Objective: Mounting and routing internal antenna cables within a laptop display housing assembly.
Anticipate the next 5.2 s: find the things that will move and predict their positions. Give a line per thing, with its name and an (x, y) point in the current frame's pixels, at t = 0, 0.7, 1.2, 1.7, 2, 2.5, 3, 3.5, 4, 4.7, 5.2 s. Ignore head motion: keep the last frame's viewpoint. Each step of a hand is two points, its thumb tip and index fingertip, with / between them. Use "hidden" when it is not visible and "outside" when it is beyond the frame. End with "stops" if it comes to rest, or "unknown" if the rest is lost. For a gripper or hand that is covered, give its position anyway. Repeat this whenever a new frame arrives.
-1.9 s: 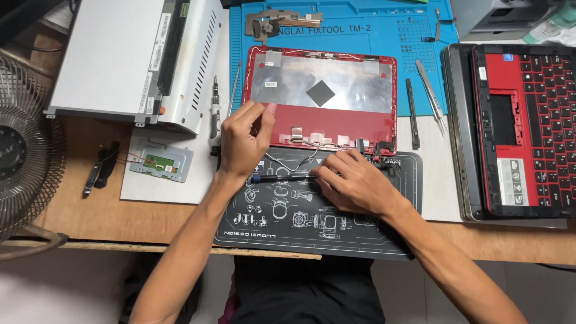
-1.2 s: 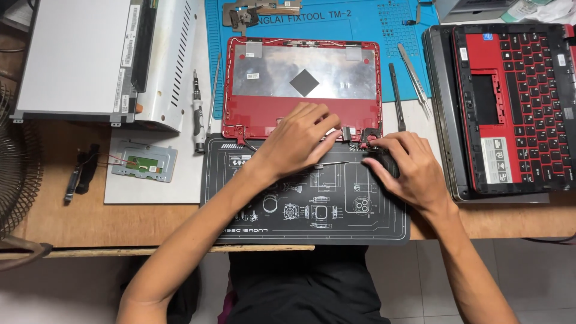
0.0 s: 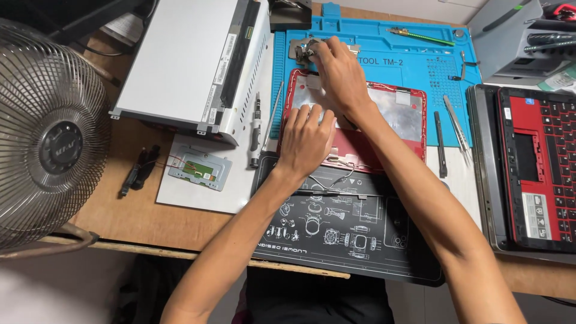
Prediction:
thin cable with flat connector: (333, 157) (333, 157) (340, 158) (347, 159) (332, 156) (327, 157) (330, 158) (337, 158) (341, 158) (342, 157) (353, 154)
left hand: (333, 119)/(325, 126) (344, 125)/(336, 126) (379, 145)/(374, 142) (362, 145)/(358, 144) (348, 164)/(351, 153) (338, 172)/(336, 159) (340, 166)/(340, 160) (346, 168)/(349, 161) (351, 167)/(350, 162) (355, 168)/(354, 161) (371, 164)/(368, 162)
right hand: (315, 55)/(317, 49) (435, 132)/(431, 127) (444, 131)/(437, 126) (411, 149)/(409, 146) (388, 165)/(386, 163) (385, 164)/(383, 164) (383, 164)/(383, 164) (383, 164)/(384, 164) (383, 164)/(383, 164) (383, 164)/(383, 164) (377, 170)/(379, 164)

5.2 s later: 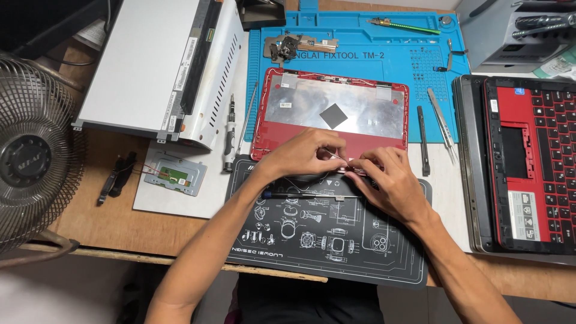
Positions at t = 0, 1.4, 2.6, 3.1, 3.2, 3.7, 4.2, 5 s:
metal tweezers: (441, 121) (441, 121) (441, 121) (441, 121) (441, 121) (440, 119) (462, 107) (424, 126)
red laptop display housing: (332, 122) (332, 122) (332, 122) (332, 122) (332, 122) (332, 122) (327, 116) (324, 112)
thin cable with flat connector: (331, 155) (339, 145) (331, 132) (329, 128) (329, 127) (320, 130) (312, 132) (310, 130)
left hand: (344, 166)/(340, 164) (349, 149)/(349, 146) (353, 167)/(352, 158) (346, 165)/(348, 158) (349, 166)/(348, 158) (357, 173)/(350, 161) (352, 165)/(345, 155) (353, 157)/(345, 152)
right hand: (353, 171)/(354, 165) (360, 165)/(366, 166) (362, 168)/(368, 167) (367, 161)/(370, 161) (398, 141)/(395, 138) (445, 137)/(449, 123) (453, 123)/(453, 111) (400, 137)/(408, 128)

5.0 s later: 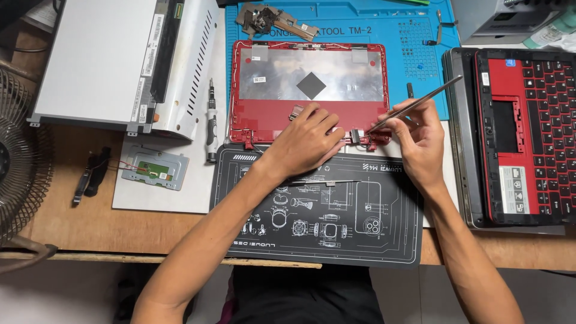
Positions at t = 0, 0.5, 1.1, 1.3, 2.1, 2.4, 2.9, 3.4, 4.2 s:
metal tweezers: (416, 103) (409, 107) (408, 114) (402, 116) (427, 107) (428, 98) (419, 103) stops
left hand: (342, 140)/(334, 136) (343, 140)/(346, 132) (342, 156)/(342, 150) (342, 155)/(344, 148) (342, 156)/(343, 148) (342, 156)/(342, 149) (343, 155)/(344, 149) (343, 156)/(345, 149) (345, 157)/(349, 148)
right hand: (390, 117)/(398, 106) (383, 122)/(391, 110) (381, 126)/(390, 115) (378, 127)/(386, 118) (398, 116)/(404, 108) (400, 113)/(406, 108) (392, 116)/(403, 109) (392, 117)/(401, 110) (396, 114)/(406, 109)

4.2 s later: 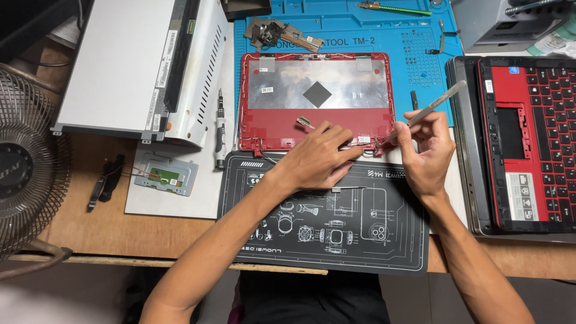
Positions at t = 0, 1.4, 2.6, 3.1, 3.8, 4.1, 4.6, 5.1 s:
metal tweezers: (425, 112) (441, 110) (428, 112) (423, 114) (425, 117) (426, 117) (438, 115) (447, 107)
thin cable with flat connector: (305, 123) (301, 128) (302, 133) stops
left hand: (350, 163)/(354, 155) (350, 163)/(356, 151) (350, 152)/(353, 152) (349, 153)/(353, 152) (349, 151)/(355, 151) (350, 152)/(356, 151) (347, 151)/(355, 151) (348, 144)/(358, 142)
right hand: (400, 121)/(409, 116) (410, 116)/(420, 110) (401, 121)/(406, 115) (398, 125)/(404, 117) (401, 122)/(406, 118) (402, 121)/(407, 118) (411, 116)/(415, 116) (422, 110)/(428, 106)

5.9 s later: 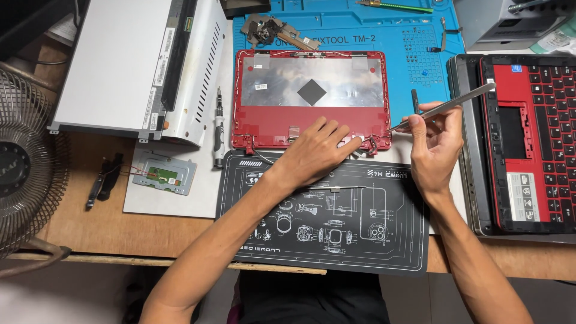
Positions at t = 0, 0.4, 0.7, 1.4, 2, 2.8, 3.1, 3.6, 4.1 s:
metal tweezers: (443, 106) (437, 109) (426, 113) (420, 117) (426, 117) (439, 113) stops
right hand: (416, 112)/(423, 106) (410, 115)/(417, 108) (402, 120)/(408, 113) (399, 124)/(404, 119) (404, 121)/(408, 119) (410, 118)/(417, 113) stops

